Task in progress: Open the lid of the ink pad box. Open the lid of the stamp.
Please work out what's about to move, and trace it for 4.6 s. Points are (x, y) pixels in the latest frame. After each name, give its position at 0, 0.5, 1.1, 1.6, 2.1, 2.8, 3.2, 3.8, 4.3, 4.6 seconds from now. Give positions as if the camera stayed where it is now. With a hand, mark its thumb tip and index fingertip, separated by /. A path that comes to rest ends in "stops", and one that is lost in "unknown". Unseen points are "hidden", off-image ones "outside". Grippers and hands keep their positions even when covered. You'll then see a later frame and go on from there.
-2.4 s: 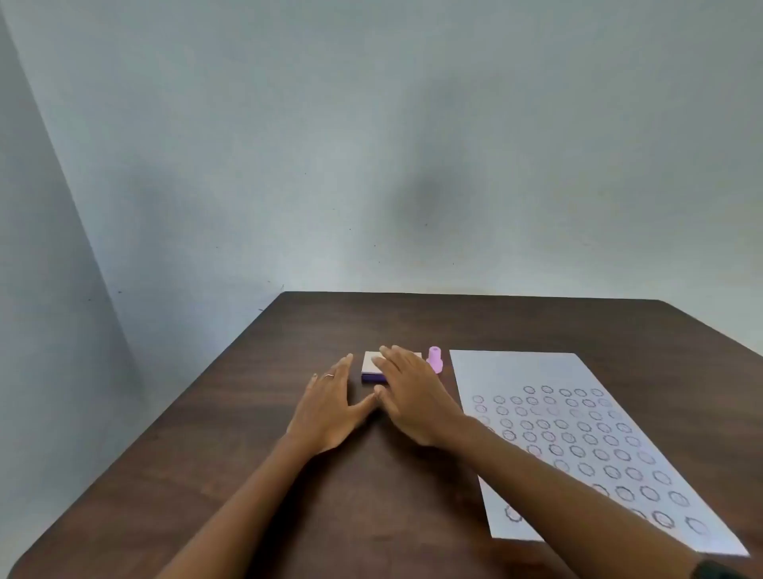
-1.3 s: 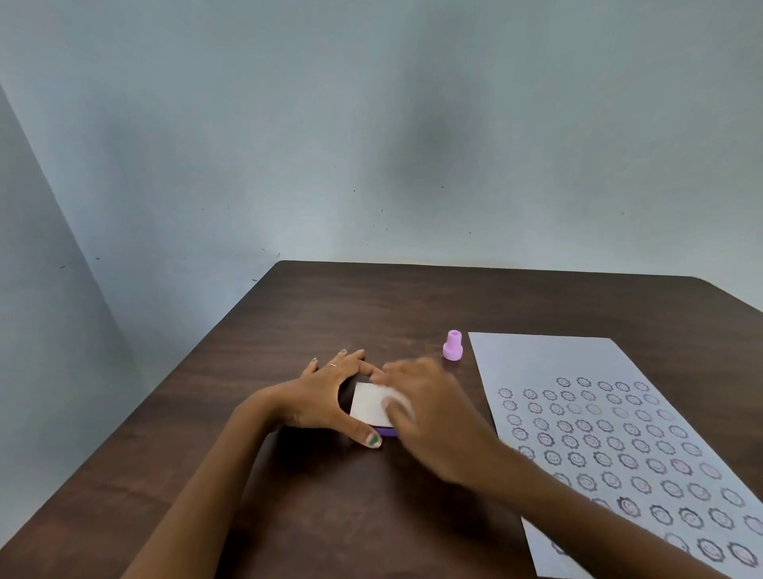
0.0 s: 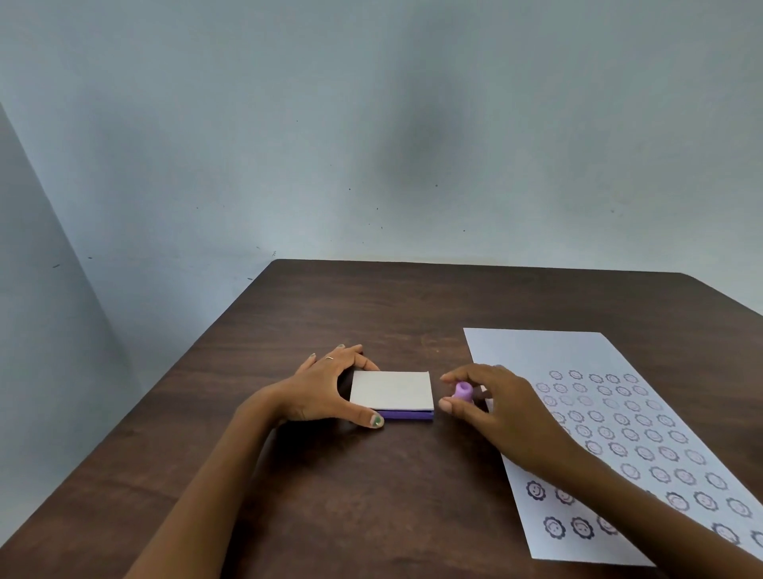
small pink stamp: (464, 395) (463, 397) (462, 398) (462, 398) (462, 398) (471, 380) (470, 361) (474, 359) (482, 347) (498, 340)
stamp cap with yellow smiley: (461, 411) (461, 411) (461, 411) (461, 411) (461, 411) (465, 392) (457, 365) (458, 359) (445, 352) (458, 372)
left hand: (381, 420)/(381, 373) (379, 422)/(382, 374) (383, 414)/(367, 337) (382, 416)/(370, 334) (383, 420)/(374, 342) (453, 386)/(441, 342) (476, 375)/(462, 354) (472, 371)/(464, 348) (463, 360)/(452, 338) (473, 379)/(467, 356)
right hand: (439, 393)/(439, 375) (404, 402)/(399, 369) (413, 326)/(409, 336) (408, 323)/(402, 330) (425, 314)/(412, 319) (467, 377)/(468, 364) (489, 357)/(473, 349) (487, 363)/(477, 344) (489, 348)/(494, 327) (507, 336)/(518, 321)

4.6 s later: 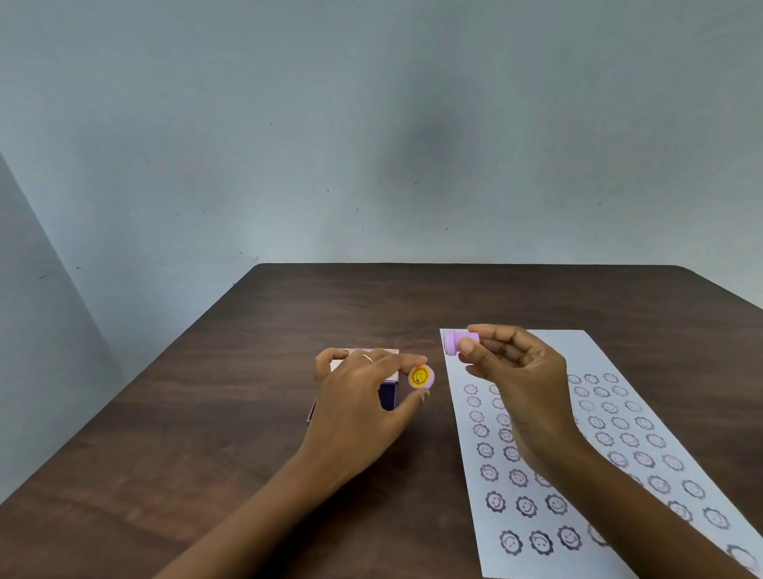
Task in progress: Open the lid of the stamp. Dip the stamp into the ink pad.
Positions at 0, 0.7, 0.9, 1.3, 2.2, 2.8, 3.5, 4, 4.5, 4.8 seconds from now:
purple ink pad box with white lid: (367, 390) (367, 390) (367, 390) (367, 390) (358, 398) (356, 400) stops
small pink stamp: (460, 343) (454, 349) (450, 348) (447, 353) (334, 396) (330, 399) stops
stamp cap with yellow smiley: (421, 377) (432, 410) stops
left hand: (429, 384)/(426, 360) (366, 345)/(371, 347) (325, 380)/(330, 352) (328, 423)/(330, 359) (323, 426)/(327, 368) (323, 427)/(327, 369) stops
right hand: (464, 339)/(474, 322) (462, 347)/(457, 331) (464, 350)/(450, 331) (460, 366)/(443, 337) (325, 391)/(313, 374) (322, 391)/(305, 380) (329, 390)/(315, 379) (329, 398)/(313, 387) (327, 390)/(310, 381) (323, 390)/(310, 379)

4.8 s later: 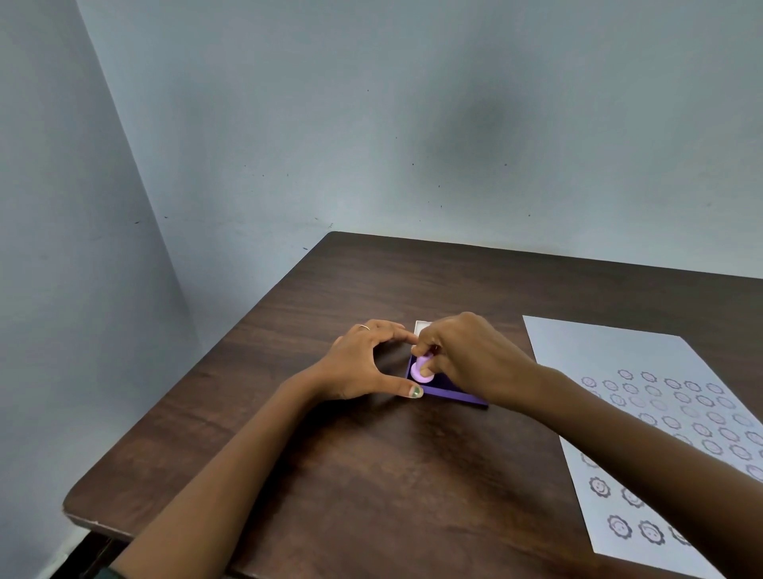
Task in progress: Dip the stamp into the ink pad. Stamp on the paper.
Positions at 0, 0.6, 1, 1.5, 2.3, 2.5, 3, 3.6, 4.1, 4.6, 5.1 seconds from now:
small pink stamp: (422, 369) (422, 369) (421, 369) (549, 316) (692, 308) (675, 313) (618, 352) (606, 363) stops
left hand: (424, 392)/(426, 339) (422, 392)/(415, 337) (420, 392)/(415, 337) (418, 341)/(414, 324) (611, 372)/(589, 324) (634, 422)/(592, 336) (632, 433)/(583, 350) (627, 431)/(584, 352) (626, 433)/(583, 351) (633, 435)/(584, 352) (634, 435)/(584, 352)
right hand: (424, 357)/(410, 346) (429, 352)/(420, 352) (429, 355)/(423, 356) (553, 322)/(549, 298) (739, 323)/(672, 293) (711, 319)/(667, 300) (616, 345)/(612, 325) (600, 351)/(599, 329) (598, 356)/(598, 333) stops

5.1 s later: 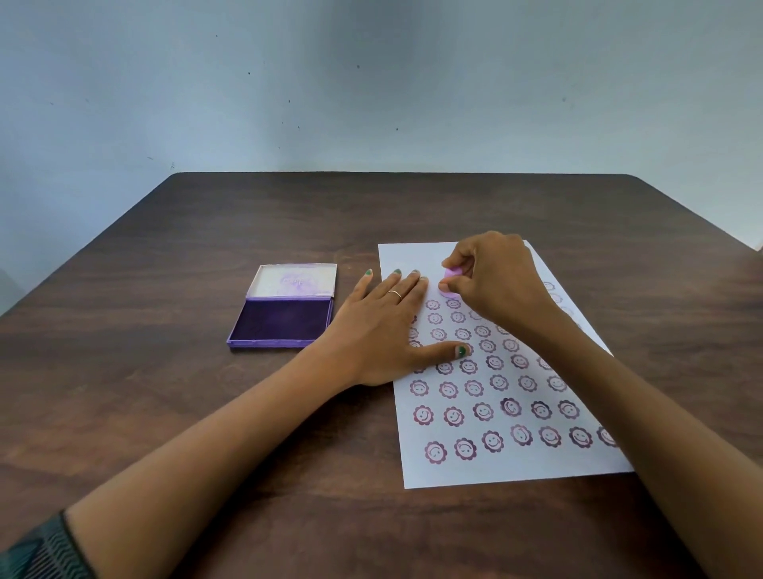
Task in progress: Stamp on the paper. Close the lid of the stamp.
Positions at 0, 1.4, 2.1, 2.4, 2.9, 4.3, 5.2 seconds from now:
small pink stamp: (452, 279) (453, 279) (496, 227) (490, 220) (484, 224) (432, 228) (462, 229)
stamp cap with yellow smiley: (364, 330) (364, 330) (364, 330) (364, 330) (364, 330) (416, 230) (450, 236)
left hand: (463, 347)/(431, 270) (463, 347)/(430, 270) (462, 349)/(430, 269) (463, 347)/(429, 270) (418, 313)/(408, 271) (412, 243)/(408, 228) (322, 288)/(318, 243)
right hand: (437, 273)/(443, 253) (438, 279)/(443, 261) (503, 219)/(503, 214) (499, 222)/(492, 217) (494, 225)/(482, 222) (447, 233)/(436, 215) (465, 225)/(473, 203)

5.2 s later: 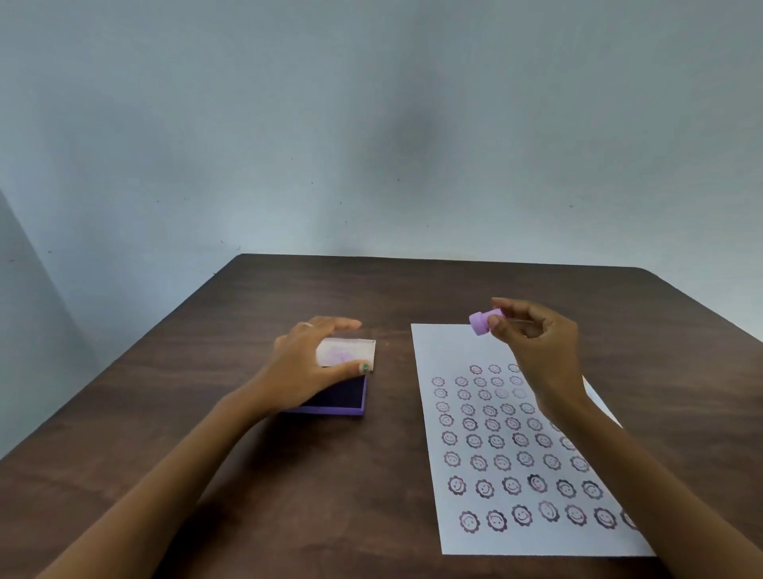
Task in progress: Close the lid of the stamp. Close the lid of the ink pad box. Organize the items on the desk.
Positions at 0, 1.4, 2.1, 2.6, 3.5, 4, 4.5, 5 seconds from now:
purple ink pad box with white lid: (335, 382) (321, 381) (322, 378) (317, 382) (315, 390) (318, 386) (327, 389) (322, 371)
small pink stamp: (486, 321) (399, 373) (399, 373) (399, 373) (399, 373) (399, 373) (399, 373) (396, 368)
stamp cap with yellow smiley: (476, 324) (404, 383) (404, 383) (404, 383) (404, 383) (404, 383) (404, 383) (394, 379)
left hand: (369, 362)/(364, 324) (327, 414)/(311, 330) (323, 409)/(303, 326) (323, 412)/(315, 345) (318, 412)/(320, 364) (323, 404)/(322, 361) (354, 395)/(351, 340) (362, 401)/(349, 343)
right hand: (489, 315)/(495, 298) (358, 332)/(357, 334) (340, 331)/(341, 340) (320, 339)/(322, 340) (315, 404)/(317, 371) (331, 400)/(321, 378) (386, 381)/(382, 351) (399, 364)/(389, 355)

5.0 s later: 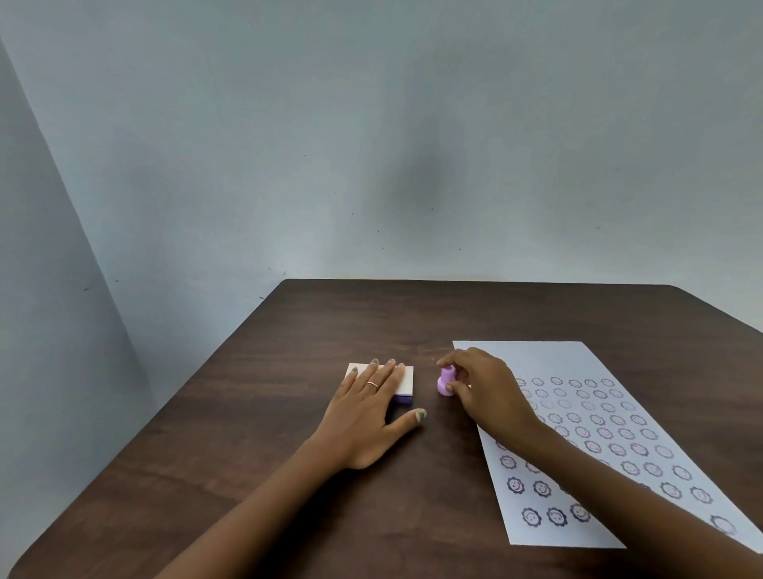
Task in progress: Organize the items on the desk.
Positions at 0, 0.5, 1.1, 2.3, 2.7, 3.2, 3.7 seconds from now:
purple ink pad box with white lid: (380, 383) (383, 359) stops
small pink stamp: (447, 380) (432, 352) stops
stamp cap with yellow smiley: (446, 390) (432, 360) stops
left hand: (420, 410)/(403, 358) (425, 380)/(404, 337) (426, 378)/(405, 334) (423, 374)/(407, 333) (425, 375)/(409, 333) (428, 378)/(408, 338) (428, 383)/(408, 348)
right hand: (451, 376)/(441, 368) (431, 351)/(426, 340) (484, 370)/(491, 345) (499, 353)/(503, 346) (495, 363)/(496, 360) (495, 367)/(497, 363) (497, 395)/(498, 375)

